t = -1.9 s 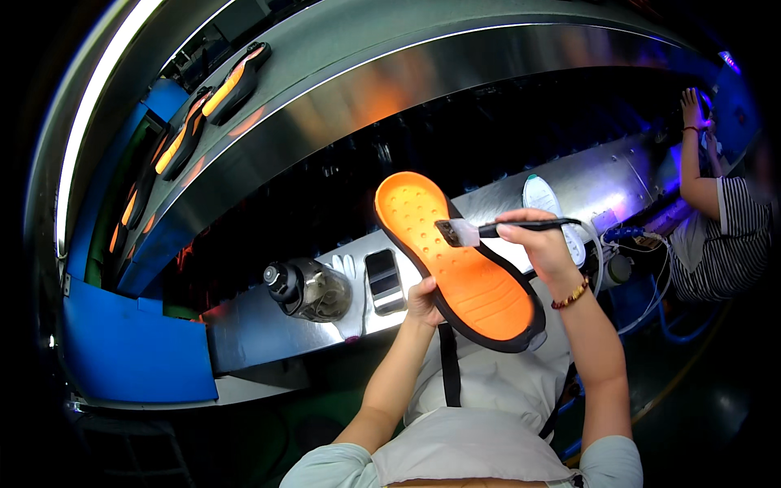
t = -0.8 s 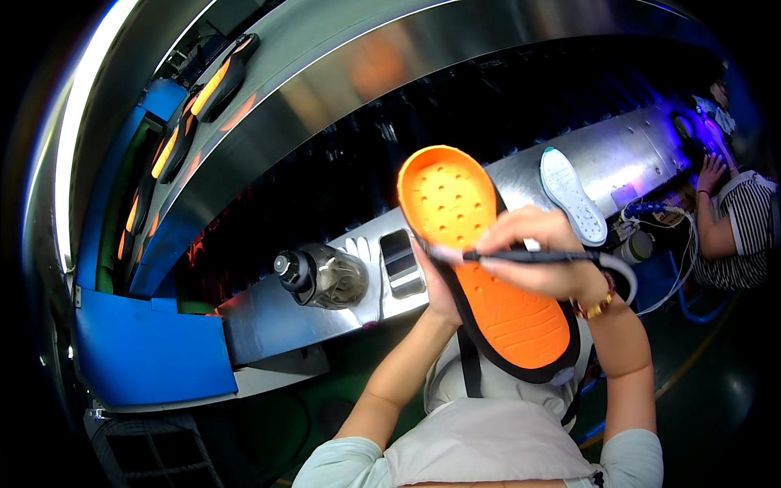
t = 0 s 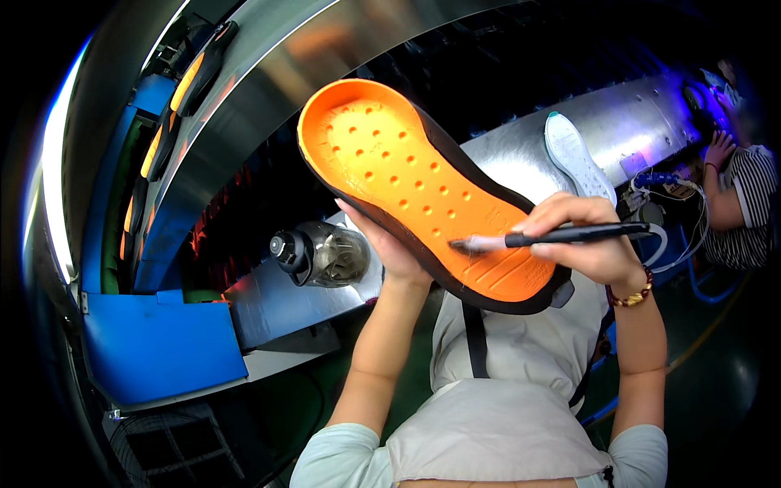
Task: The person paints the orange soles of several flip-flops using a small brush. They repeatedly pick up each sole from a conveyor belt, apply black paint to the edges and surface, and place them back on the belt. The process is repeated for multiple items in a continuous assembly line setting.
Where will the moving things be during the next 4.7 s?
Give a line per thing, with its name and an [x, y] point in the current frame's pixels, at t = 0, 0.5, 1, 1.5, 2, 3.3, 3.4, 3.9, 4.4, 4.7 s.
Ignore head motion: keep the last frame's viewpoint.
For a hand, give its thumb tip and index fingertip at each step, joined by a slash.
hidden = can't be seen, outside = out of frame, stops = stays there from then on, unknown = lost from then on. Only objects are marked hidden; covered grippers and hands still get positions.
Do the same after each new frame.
black-handled brush with tube: [543, 238] [564, 296] [560, 253] [525, 302] [515, 291] [577, 272] [600, 274] [564, 234] [555, 196] [533, 253]
orange and black shoe sole: [427, 201] [405, 189] [421, 149] [437, 133] [459, 128] [514, 256] [508, 254] [475, 210] [513, 230] [511, 234]
left hand: [337, 204]/[375, 153] [308, 191]/[347, 137] [304, 171]/[374, 107] [357, 220]/[400, 164] [378, 218]/[421, 170] [454, 230]/[483, 234] [434, 233]/[469, 233] [416, 185]/[482, 183] [457, 193]/[521, 198] [453, 202]/[513, 198]
right hand: [535, 273]/[527, 255] [558, 305]/[552, 291] [571, 264]/[567, 242] [531, 305]/[533, 284] [512, 300]/[506, 283] [573, 282]/[563, 275] [583, 282]/[575, 274] [566, 247]/[560, 228] [553, 196]/[549, 185] [532, 254]/[533, 247]

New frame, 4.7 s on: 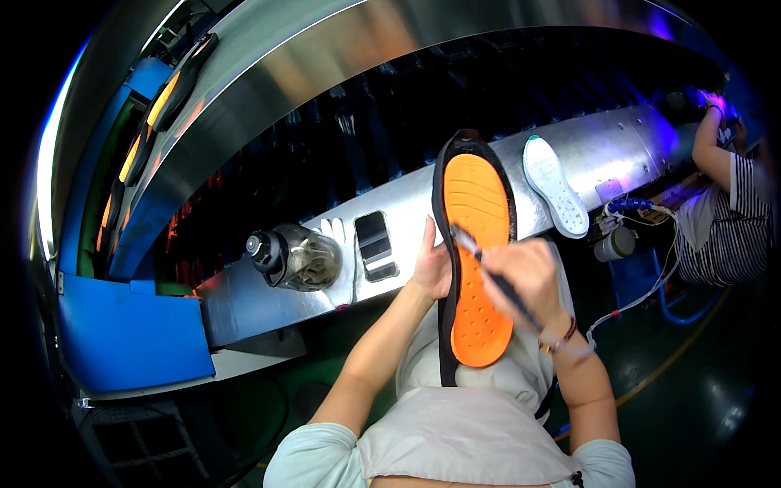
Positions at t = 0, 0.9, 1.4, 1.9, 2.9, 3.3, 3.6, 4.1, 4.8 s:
black-handled brush with tube: [494, 276] [508, 317] [522, 302] [541, 280] [551, 319] [560, 282] [574, 276] [550, 271] [523, 235]
orange and black shoe sole: [476, 254] [437, 241] [393, 207] [397, 190] [494, 262] [489, 259] [476, 259] [474, 233] [472, 234]
left hand: [421, 218]/[481, 218] [376, 230]/[439, 204] [318, 216]/[376, 159] [318, 195]/[384, 142] [466, 239]/[480, 257] [438, 248]/[464, 258] [402, 254]/[427, 259] [400, 240]/[432, 238] [425, 245]/[448, 243]
right hand: [493, 277]/[494, 269] [495, 324]/[491, 312] [512, 316]/[507, 304] [544, 300]/[541, 283] [541, 329]/[530, 321] [559, 300]/[550, 292] [571, 292]/[561, 283] [550, 282]/[535, 263] [519, 234]/[516, 224]

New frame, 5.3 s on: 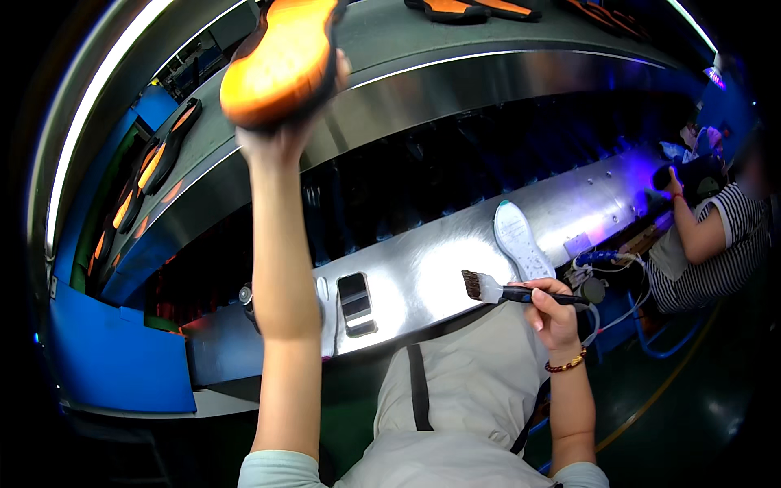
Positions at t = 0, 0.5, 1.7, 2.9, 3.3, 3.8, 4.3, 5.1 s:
black-handled brush with tube: [519, 294] [549, 295] [538, 289] [487, 333] [505, 295] [511, 360] [516, 322] [483, 346]
orange and black shoe sole: [447, 9] outside [447, 294] [445, 300] [432, 280] [394, 256] [412, 229] [433, 221]
left hand: [250, 93]/[301, 55] [483, 12]/outside [397, 258]/[451, 246] [380, 267]/[431, 243] [352, 258]/[395, 223] [312, 250]/[352, 204] [318, 239]/[400, 196] [362, 271]/[409, 243]
right hand: [536, 293]/[529, 287] [552, 305]/[553, 291] [547, 290]/[545, 276] [479, 330]/[471, 315] [493, 317]/[489, 304] [506, 360]/[501, 349] [527, 329]/[525, 312] [491, 353]/[487, 337]

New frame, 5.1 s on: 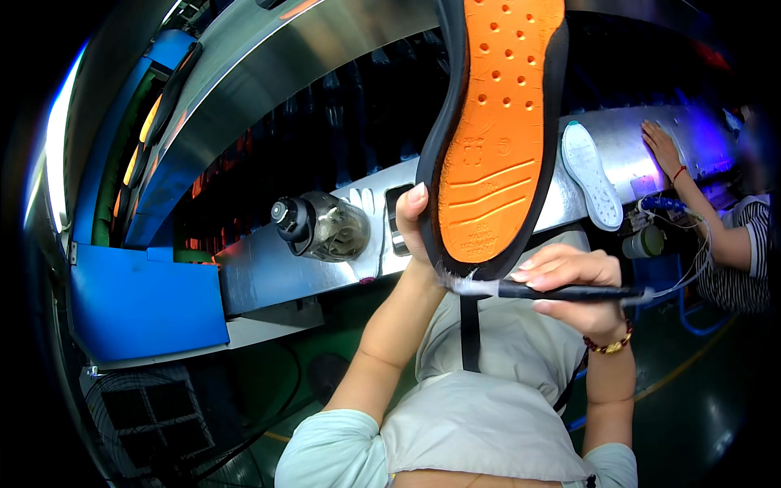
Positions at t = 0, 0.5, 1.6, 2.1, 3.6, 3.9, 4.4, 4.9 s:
black-handled brush with tube: [537, 290] [542, 298] [596, 263] [553, 220] [550, 295] [558, 271] [549, 272] [553, 275]
orange and black shoe sole: [494, 128] [504, 133] [524, 240] [505, 206] [477, 199] [473, 189] [470, 184] [479, 171]
left hand: [399, 188]/[459, 156] [399, 166]/[464, 133] [457, 217]/[493, 225] [459, 168]/[515, 181] [405, 173]/[472, 154] [399, 172]/[464, 148] [391, 161]/[448, 141] [374, 179]/[461, 147]
right hand: [544, 300]/[543, 280] [540, 315]/[535, 298] [584, 286]/[580, 275] [551, 228]/[547, 213] [548, 299]/[544, 283] [559, 282]/[558, 267] stops

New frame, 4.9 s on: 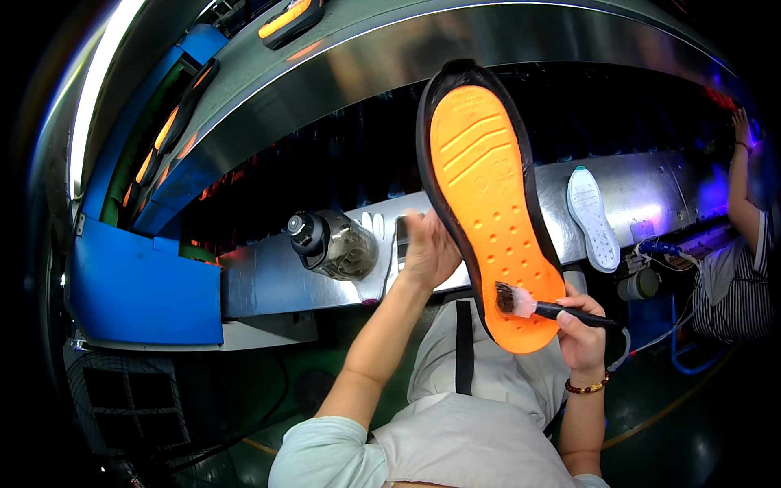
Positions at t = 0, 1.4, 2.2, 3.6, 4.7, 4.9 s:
black-handled brush with tube: [552, 311] [557, 304] [550, 334] [603, 288] [608, 265] [612, 250]
orange and black shoe sole: [491, 210] [506, 200] [526, 289] hidden [412, 35] outside
left hand: [393, 209]/[475, 186] [411, 193]/[507, 188] [505, 253]/[521, 275] unknown
right hand: [558, 320]/[557, 302] [565, 314]/[562, 296] [547, 355]/[539, 345] [601, 300]/[602, 289] [624, 272]/[618, 260] [622, 259]/[618, 247]

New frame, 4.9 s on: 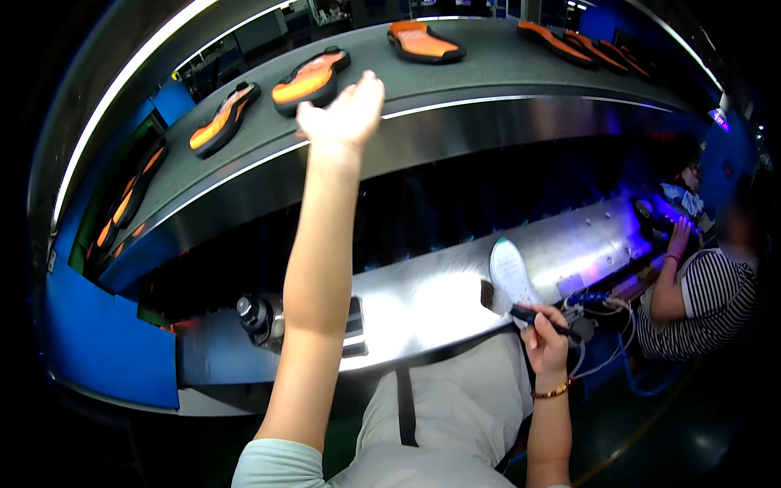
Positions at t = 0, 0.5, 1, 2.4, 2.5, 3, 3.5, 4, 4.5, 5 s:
black-handled brush with tube: [527, 314] [527, 326] [547, 311] [457, 371] [465, 382] [472, 327] [470, 372] [486, 380] [502, 357] [470, 353]
orange and black shoe sole: [425, 43] [424, 33] [463, 95] [400, 313] [394, 311] [424, 330] [394, 302] [383, 285] [399, 278] [410, 259]
left hand: [307, 89]/[348, 71] [449, 56]/[437, 51] [406, 132]/[418, 118] [357, 290]/[403, 276] [345, 290]/[393, 275] [360, 296]/[405, 278] [323, 279]/[372, 251] [300, 261]/[344, 229] [298, 226]/[351, 196] [344, 299]/[391, 271]
right hand: [538, 319]/[533, 310] [540, 331]/[538, 324] [550, 315]/[554, 305] [439, 368]/[437, 358] [453, 384]/[449, 376] [455, 343]/[452, 330] [465, 375]/[461, 365] [479, 393]/[475, 385] [506, 370]/[505, 356] [472, 370]/[473, 356]

